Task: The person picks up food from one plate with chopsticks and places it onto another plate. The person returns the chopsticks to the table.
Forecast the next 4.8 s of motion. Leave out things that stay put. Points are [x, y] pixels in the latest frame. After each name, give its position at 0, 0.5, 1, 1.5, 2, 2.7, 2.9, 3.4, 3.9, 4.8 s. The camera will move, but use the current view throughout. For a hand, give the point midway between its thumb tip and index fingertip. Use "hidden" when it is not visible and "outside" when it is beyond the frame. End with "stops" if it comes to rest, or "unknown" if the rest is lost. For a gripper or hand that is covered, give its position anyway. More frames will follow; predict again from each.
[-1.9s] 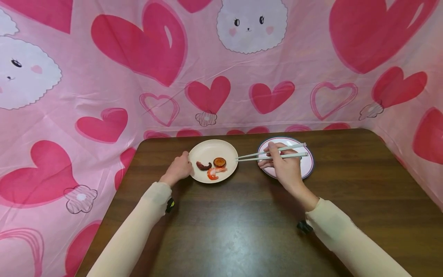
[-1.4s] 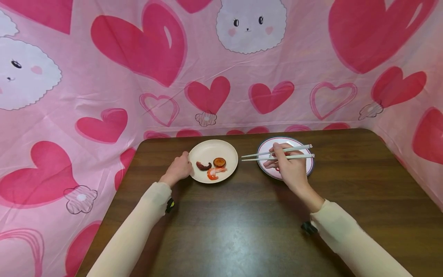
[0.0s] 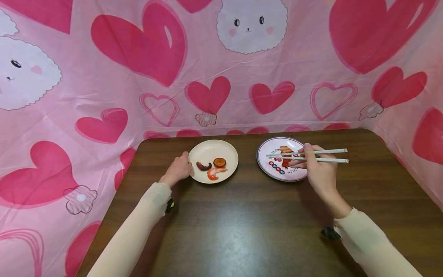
pair of pale green chopsticks: [307, 155] [317, 158] [323, 160] [327, 163] stops
right hand: [304, 148] [315, 149] [322, 151] [324, 154] stops

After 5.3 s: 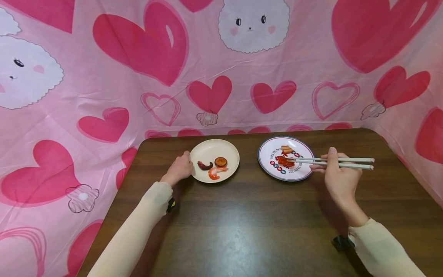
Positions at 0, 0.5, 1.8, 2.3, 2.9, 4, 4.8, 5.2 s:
pair of pale green chopsticks: [332, 162] [331, 160] [326, 156] [321, 155] [312, 153] [291, 148] [278, 147] [270, 147]
red rectangular meat slice: [284, 161] [284, 160] [277, 156] [273, 154] [266, 153] [250, 152] [239, 153] [235, 155]
right hand: [328, 152] [328, 151] [322, 146] [317, 144] [309, 142] [288, 140] [275, 138] [268, 138]

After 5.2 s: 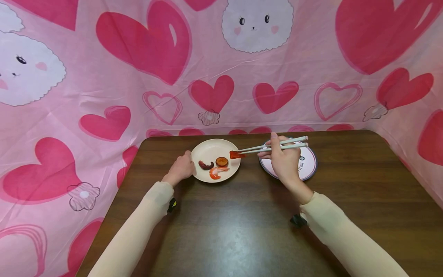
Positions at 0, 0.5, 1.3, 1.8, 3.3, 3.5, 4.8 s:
pair of pale green chopsticks: [272, 147] [265, 147] [261, 142] [256, 141] [250, 143] [248, 143] [246, 145]
red rectangular meat slice: [237, 155] [232, 155] [230, 152] [228, 151] [223, 153] stops
right hand: [270, 138] [263, 137] [257, 133] [255, 132] [248, 134] [247, 135] [243, 137]

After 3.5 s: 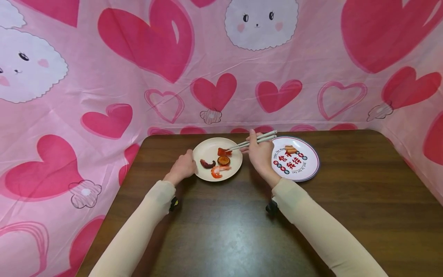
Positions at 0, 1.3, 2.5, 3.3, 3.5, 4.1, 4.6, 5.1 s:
pair of pale green chopsticks: [251, 142] [248, 144] [250, 143] [260, 142] [262, 142] [269, 141] [275, 141] [283, 141]
right hand: [249, 134] [245, 136] [244, 135] [257, 133] [258, 134] [265, 133] [270, 133] [277, 133]

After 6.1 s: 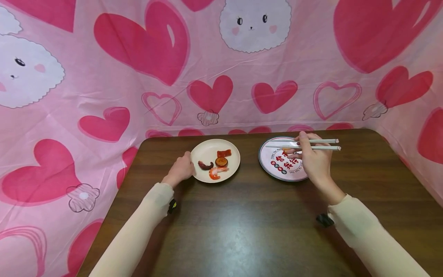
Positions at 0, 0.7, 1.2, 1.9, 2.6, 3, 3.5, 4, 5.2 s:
pair of pale green chopsticks: [303, 144] [314, 148] [319, 149] [320, 150] [322, 150] [319, 152] [317, 153] [316, 154] [321, 154]
right hand: [299, 135] [311, 138] [316, 140] [319, 141] [319, 141] [318, 143] [317, 144] [316, 144] [320, 144]

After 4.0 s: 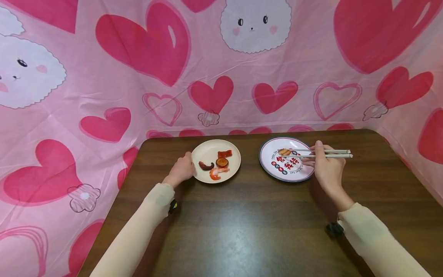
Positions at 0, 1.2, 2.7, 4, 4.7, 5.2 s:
pair of pale green chopsticks: [316, 154] [321, 154] [316, 153] [309, 152] [301, 152] [294, 153]
tan striped pork belly piece: [284, 152] [284, 154] [278, 153] [268, 152] [262, 153] [257, 155]
right hand: [316, 145] [321, 145] [317, 142] [307, 142] [300, 142] [293, 144]

